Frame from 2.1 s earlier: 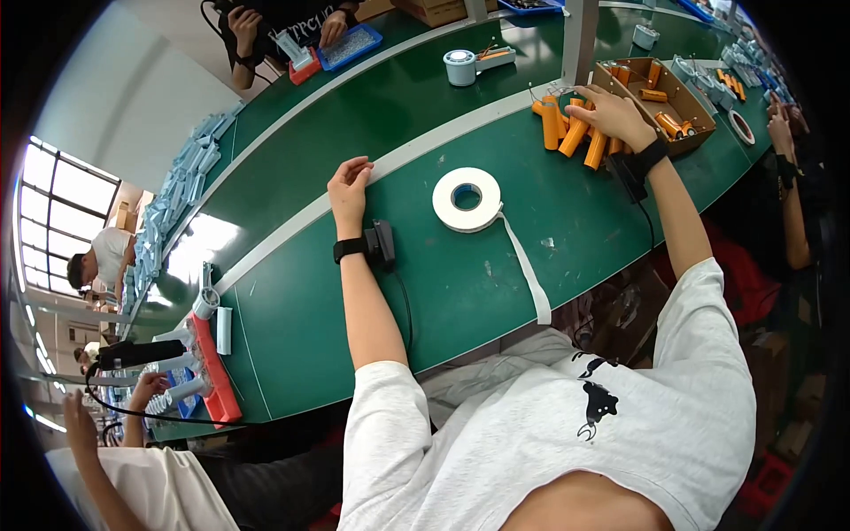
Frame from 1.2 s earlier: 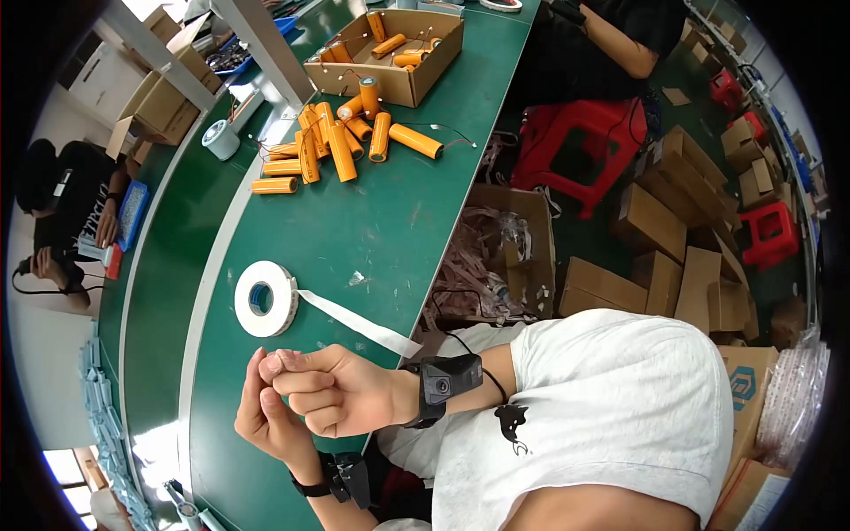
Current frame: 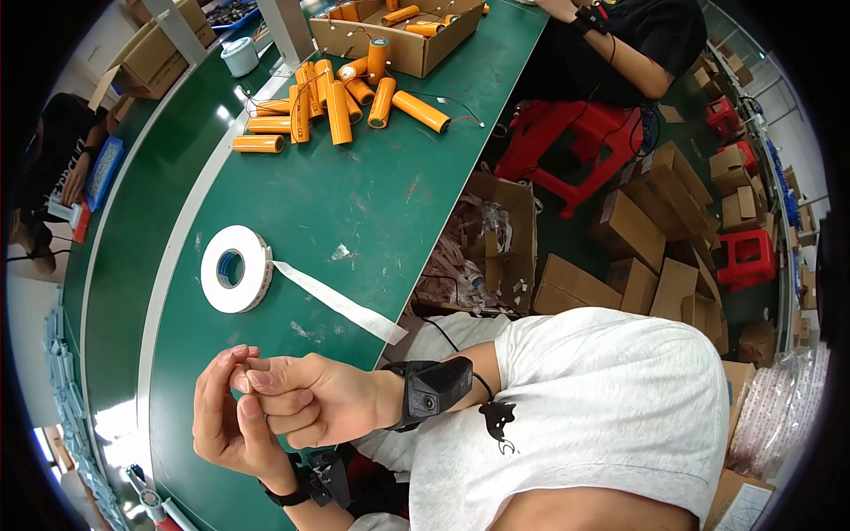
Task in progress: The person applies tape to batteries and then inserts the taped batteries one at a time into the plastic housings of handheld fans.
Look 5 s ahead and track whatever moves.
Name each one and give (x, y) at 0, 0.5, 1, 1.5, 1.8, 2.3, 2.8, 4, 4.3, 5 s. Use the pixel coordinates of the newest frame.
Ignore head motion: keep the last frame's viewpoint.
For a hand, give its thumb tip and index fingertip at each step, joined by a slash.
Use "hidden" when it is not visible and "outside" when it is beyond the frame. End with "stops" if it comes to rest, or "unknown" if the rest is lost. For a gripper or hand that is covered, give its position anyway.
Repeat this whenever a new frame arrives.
orange battery with wires: (268, 125) (268, 125) (268, 125) (268, 125) (268, 125) (268, 125) (268, 125) (268, 125) (268, 125) (292, 166)
left hand: (243, 391)/(226, 349) (241, 395)/(228, 352) (238, 396)/(220, 370) (248, 389)/(235, 386) (244, 390)/(236, 387) (244, 388)/(235, 388) (233, 389)/(230, 388) (247, 384)/(246, 386) (363, 348)/(354, 346) (258, 309)/(236, 274)
right hand: (251, 364)/(248, 385) (251, 366)/(250, 387) (253, 355)/(248, 373) (258, 367)/(255, 381) (259, 373)/(257, 386) (257, 377)/(255, 388) (241, 378)/(242, 384) (237, 353)/(237, 359) (296, 167)/(295, 177) (244, 166)/(246, 163)

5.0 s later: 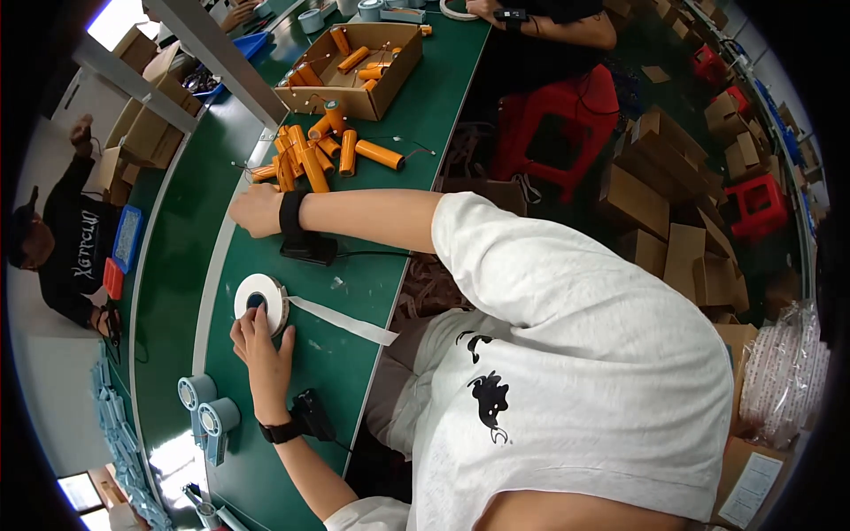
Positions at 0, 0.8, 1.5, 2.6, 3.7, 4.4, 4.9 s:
white tape roll: (260, 305) (225, 357) (236, 355) (232, 359) (289, 311) (283, 318) (283, 318)
orange battery with wires: (289, 217) (320, 251) (281, 298) (236, 341) (217, 215) (247, 335) (254, 412)
light blue fan housing: (218, 423) (218, 423) (218, 423) (218, 423) (218, 423) (268, 421) (266, 425)
left hand: (284, 332)/(262, 307) (261, 370)/(240, 355) (288, 369)/(256, 349) (267, 363)/(232, 355) (285, 312)/(277, 305) (280, 429)/(225, 394) (287, 439)/(276, 421)
right hand: (254, 220)/(255, 216) (333, 261)/(319, 237) (268, 337)/(287, 326) (244, 354)/(249, 336) (211, 207)/(204, 197) (263, 340)/(237, 322) (277, 418)/(252, 412)

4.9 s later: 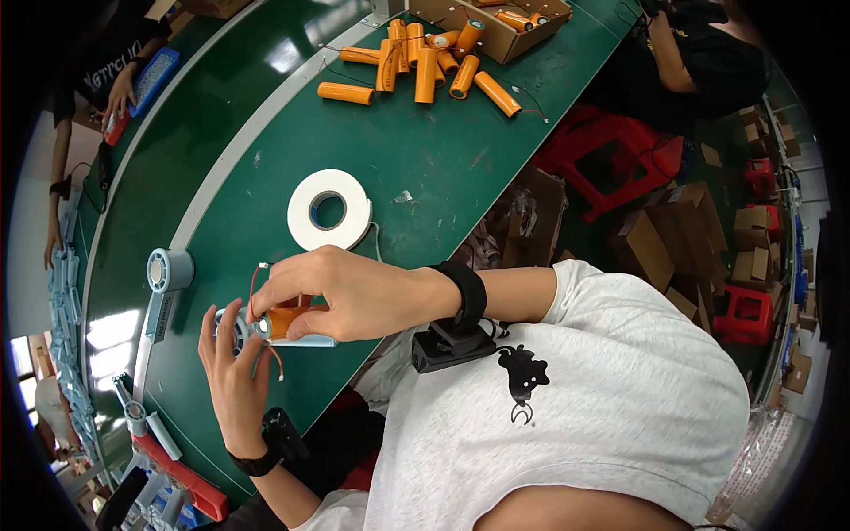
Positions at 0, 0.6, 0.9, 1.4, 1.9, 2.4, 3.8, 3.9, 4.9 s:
white tape roll: (329, 211) (329, 211) (329, 211) (329, 211) (329, 211) (329, 211) (246, 284) (247, 265) (317, 228)
orange battery with wires: (288, 321) (286, 315) (287, 321) (287, 319) (310, 308) (208, 127) (298, 50) stops
orange battery with wires: (345, 93) (345, 93) (345, 93) (345, 93) (345, 93) (340, 86) (281, 246) (279, 217) (352, 38)
light blue fan housing: (259, 335) (261, 326) (267, 326) (267, 330) (294, 320) (196, 145) (333, 19) stops
left hand: (272, 356)/(267, 331) (260, 326)/(255, 325) (255, 317)/(258, 319) (274, 318)/(253, 296) (260, 335)/(244, 305) (186, 148)/(161, 134) (282, 288)/(251, 277) (282, 284)/(251, 266) (337, 262)/(324, 245)
right hand: (292, 333)/(261, 316) (297, 322)/(274, 299) (302, 320)/(288, 308) (324, 327)/(309, 309) (345, 326)/(327, 313) (331, 116)/(335, 112) (290, 260)/(285, 238) (288, 248)/(285, 227) (366, 11)/(348, 13)

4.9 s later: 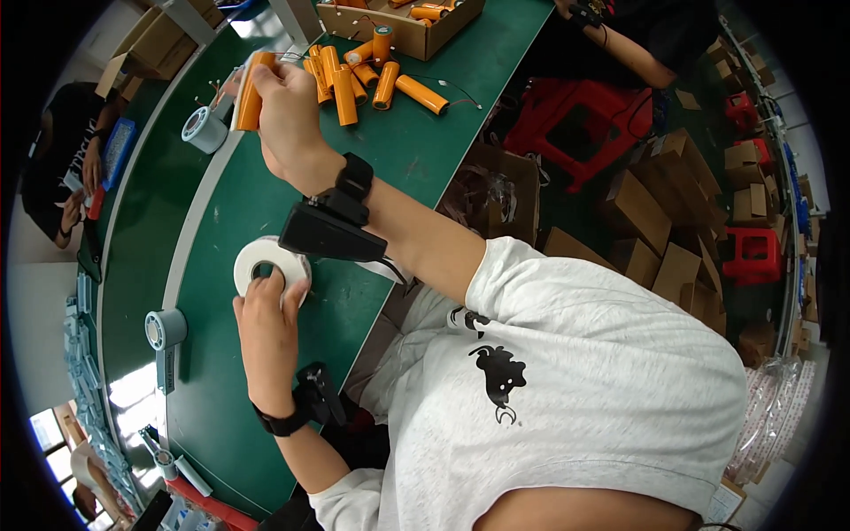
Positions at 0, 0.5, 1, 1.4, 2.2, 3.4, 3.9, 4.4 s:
orange battery with wires: (254, 92) (263, 229) (254, 302) (233, 339) (250, 338) (261, 331) (264, 326) (216, 302)
orange battery with wires: (291, 106) (291, 106) (291, 106) (291, 106) (291, 106) (291, 106) (291, 106) (306, 88)
light blue fan housing: (166, 337) (167, 334) (235, 349) (233, 345) (232, 354) (242, 346) (246, 333) (197, 330)
left hand: (300, 297)/(286, 284) (174, 334)/(158, 299) (241, 359)/(221, 339) (243, 351)/(235, 340) (211, 345)/(209, 333) (242, 333)/(229, 325) (256, 340)/(243, 326) (203, 366)/(184, 328)
right hand: (259, 63)/(246, 68) (261, 241)/(249, 220) (261, 308)/(236, 297) (246, 341)/(223, 334) (260, 335)/(254, 332) (284, 334)/(275, 328) (301, 325)/(299, 312) (275, 118)/(286, 102)

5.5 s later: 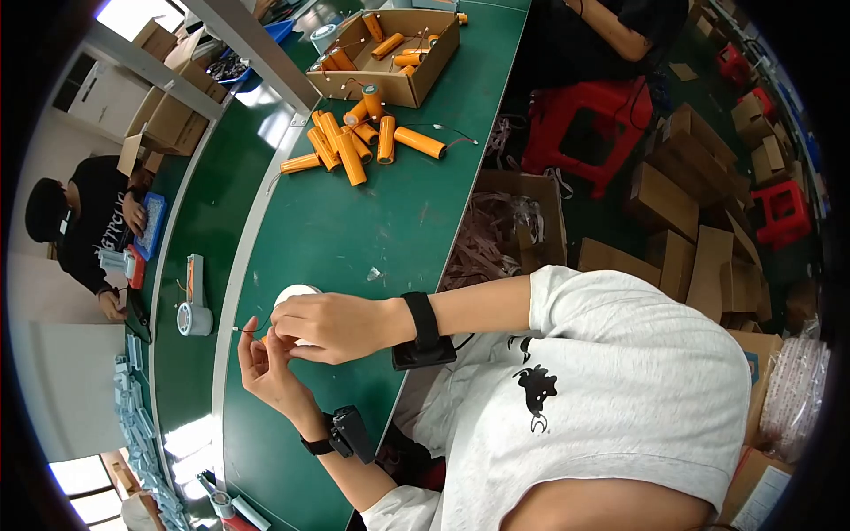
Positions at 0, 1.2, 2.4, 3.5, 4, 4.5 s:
white tape roll: (299, 307) (256, 342) (220, 376) (240, 368) (263, 347) (302, 346)
orange battery with wires: hidden (308, 311) (291, 296) (232, 290) (257, 297) (272, 258)
left hand: (269, 331)/(259, 320) (284, 342)/(262, 340) (249, 369)/(221, 366) (267, 349)/(246, 360) (294, 344)/(273, 342) (315, 346)/(305, 347)
right hand: (289, 353)/(283, 334) (296, 337)/(294, 322) (298, 315)/(306, 313) (235, 295)/(234, 287) (240, 280)/(237, 283) (285, 257)/(286, 249)

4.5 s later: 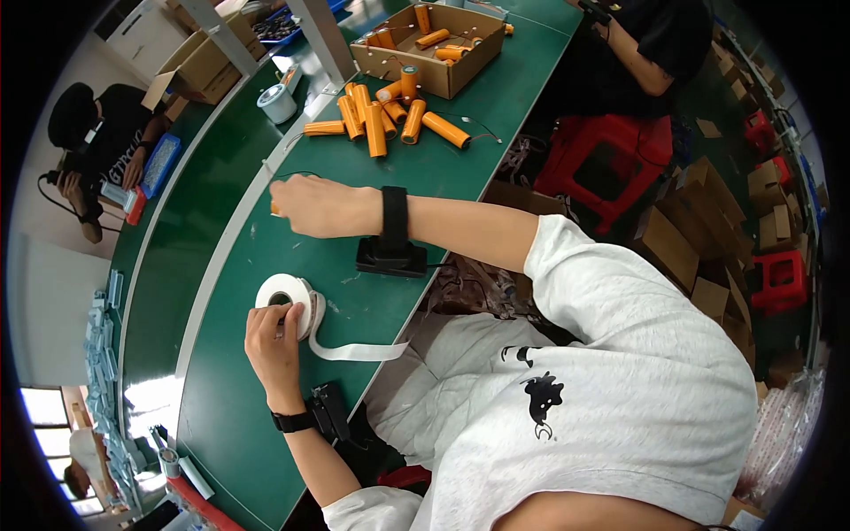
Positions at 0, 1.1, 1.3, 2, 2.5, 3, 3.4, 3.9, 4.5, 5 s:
orange battery with wires: (278, 207) (330, 142) (325, 136) (300, 162) (249, 178) (272, 180) (217, 284) (227, 395) (243, 392) (253, 395)
light blue fan housing: hidden hidden hidden hidden (232, 365) (228, 397) (236, 400) (241, 405) (244, 403) (240, 409)
light blue fan housing: hidden hidden hidden hidden (231, 331) (206, 375) (200, 367) stops
left hand: (298, 310)/(287, 309) (139, 422)/(127, 439) (137, 447)/(127, 461) (138, 358)/(128, 343) (219, 400)/(216, 347) (214, 433)/(210, 393) (226, 443)/(225, 401) (251, 410)/(241, 400) (236, 403)/(235, 400) (246, 406)/(224, 392)
right hand: (290, 212)/(292, 205) (335, 124)/(321, 124) (326, 117)/(313, 120) (304, 121)/(291, 121) (254, 155)/(241, 159) (271, 159)/(261, 161) (218, 287)/(204, 271) (239, 400)/(222, 391) (256, 396)/(245, 390) (267, 389)/(255, 385)

